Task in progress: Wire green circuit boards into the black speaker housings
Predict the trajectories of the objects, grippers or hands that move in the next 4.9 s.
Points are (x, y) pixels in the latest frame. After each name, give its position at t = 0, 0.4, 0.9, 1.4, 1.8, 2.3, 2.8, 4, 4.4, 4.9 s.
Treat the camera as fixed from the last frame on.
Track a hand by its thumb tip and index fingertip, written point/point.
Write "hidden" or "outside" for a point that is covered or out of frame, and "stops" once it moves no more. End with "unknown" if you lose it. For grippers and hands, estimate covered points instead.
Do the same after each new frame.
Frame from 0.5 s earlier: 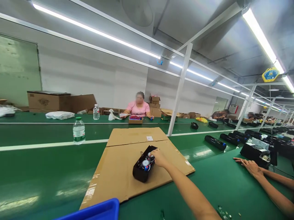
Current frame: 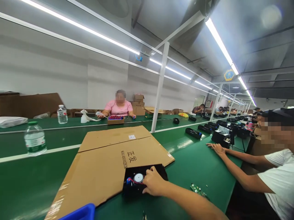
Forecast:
black speaker housing: (145, 180) (155, 199) stops
green circuit board: hidden hidden (133, 204) outside (139, 214) (139, 219) (139, 216) (142, 215) outside outside
right hand: (142, 195)/(145, 186) (154, 211)/(153, 212) (155, 189)/(153, 191) (147, 213)/(143, 215) (148, 207)/(143, 212) (146, 209)/(145, 219) (146, 214)/outside (147, 213)/outside (147, 217)/outside (147, 216)/outside

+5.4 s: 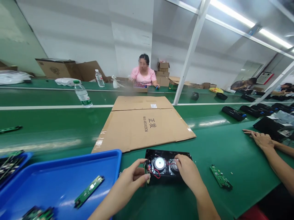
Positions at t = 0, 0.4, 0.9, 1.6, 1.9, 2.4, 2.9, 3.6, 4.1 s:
green circuit board: (148, 172) (159, 174) (158, 160) (159, 161) (161, 161) (161, 163) (155, 159) (156, 158) (160, 162)
left hand: (151, 173)/(149, 164) (166, 173)/(158, 165) (162, 159)/(158, 153) (161, 161)/(160, 153) (162, 163)/(165, 156) (162, 164)/(168, 159) (156, 160)/(158, 155) (157, 160)/(157, 152) (158, 164)/(160, 155)
right hand: (177, 160)/(174, 161) (182, 168)/(174, 173) (168, 160)/(166, 161) (166, 163)/(164, 170) (166, 163)/(164, 169) (168, 165)/(161, 163) (165, 162)/(166, 165) (165, 164)/(162, 167) (165, 164)/(163, 170)

